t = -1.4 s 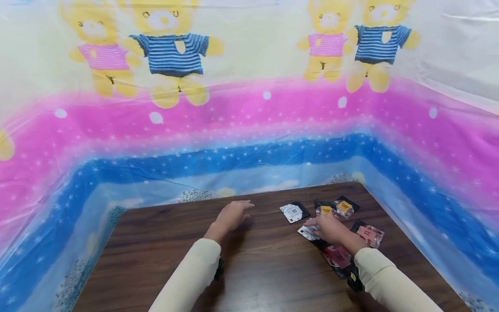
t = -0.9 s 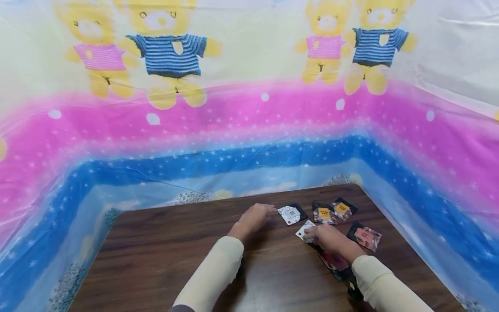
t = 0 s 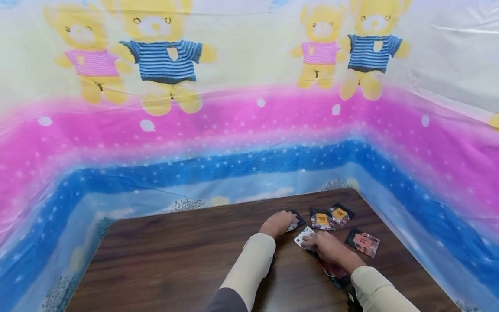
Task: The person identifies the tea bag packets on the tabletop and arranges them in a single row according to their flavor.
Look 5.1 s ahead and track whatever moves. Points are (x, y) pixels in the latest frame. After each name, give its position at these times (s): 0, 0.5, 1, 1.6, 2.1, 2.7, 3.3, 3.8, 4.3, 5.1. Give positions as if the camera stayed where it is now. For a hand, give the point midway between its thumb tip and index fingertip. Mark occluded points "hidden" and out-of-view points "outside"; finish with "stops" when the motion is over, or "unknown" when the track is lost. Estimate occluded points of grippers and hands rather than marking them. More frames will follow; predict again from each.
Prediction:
white and black tea bag packet: (292, 220) (288, 220) (278, 224) (263, 227) (248, 229) (228, 230) (203, 234) (187, 238) (170, 243) (169, 243)
white and black tea bag packet: (309, 240) (309, 240) (309, 240) (309, 240) (309, 240) (309, 240) (309, 240) (309, 240) (308, 241) (292, 238)
left hand: (287, 219) (284, 219) (275, 221) (259, 225) (247, 226) (229, 228) (205, 230) (189, 233) (173, 237) (171, 238)
right hand: (299, 241) (299, 240) (299, 239) (298, 240) (298, 240) (298, 238) (297, 238) (296, 238) (297, 239) (280, 235)

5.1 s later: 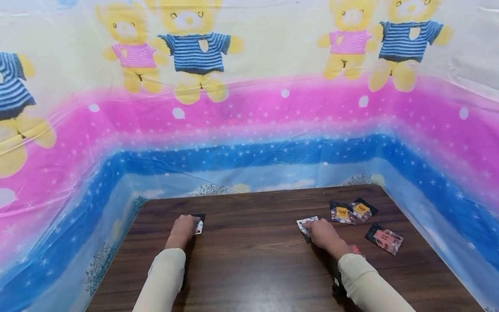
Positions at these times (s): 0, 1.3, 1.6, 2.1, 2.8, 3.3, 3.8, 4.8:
white and black tea bag packet: (310, 229) (264, 226) (255, 227) (238, 229) (225, 226) (222, 226) stops
right hand: (298, 225) (252, 223) (243, 224) (226, 226) (215, 225) (211, 221) (221, 213) (272, 225)

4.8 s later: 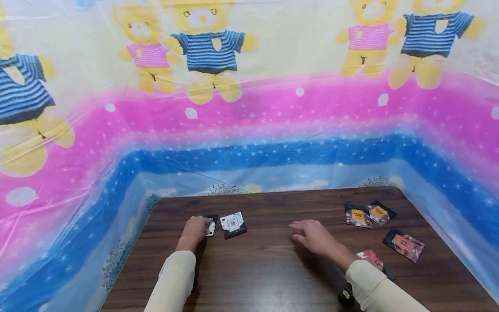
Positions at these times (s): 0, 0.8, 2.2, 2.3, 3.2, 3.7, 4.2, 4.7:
red and black tea bag packet: (373, 265) (373, 265) (364, 265) (361, 263) (344, 253) (332, 247) (317, 241) (304, 236)
right hand: (285, 227) (328, 243) (341, 256) (339, 255) (324, 246) (313, 241) (301, 234) (287, 229)

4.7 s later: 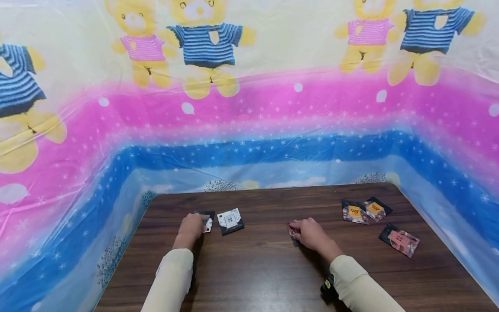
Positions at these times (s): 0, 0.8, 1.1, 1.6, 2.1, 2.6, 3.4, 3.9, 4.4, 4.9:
red and black tea bag packet: (301, 232) (283, 227) (276, 224) (267, 222) (261, 219) stops
right hand: (285, 226) (266, 221) (261, 219) (252, 215) (247, 213) (245, 214) (268, 208) (296, 208) (335, 213) (372, 223)

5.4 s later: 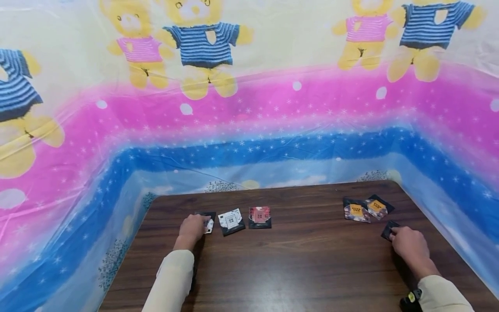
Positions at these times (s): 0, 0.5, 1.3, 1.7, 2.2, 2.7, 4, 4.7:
salmon-red and black tea bag packet: (400, 237) (398, 235) (371, 234) (354, 230) (333, 226) (318, 223) (291, 217) (291, 216)
right hand: (380, 228) (377, 228) (352, 229) (335, 227) (316, 223) (303, 220) (278, 214) (300, 202)

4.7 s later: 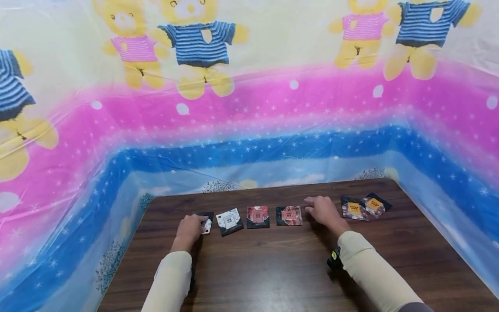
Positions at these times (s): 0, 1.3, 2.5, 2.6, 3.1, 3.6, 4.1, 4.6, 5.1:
yellow and black tea bag packet: (355, 208) (353, 208) (340, 212) (337, 212) (330, 214) (320, 215) stops
right hand: (298, 201) (337, 203) (324, 208) (323, 209) (315, 211) (306, 211) (308, 204) (340, 198) (358, 195)

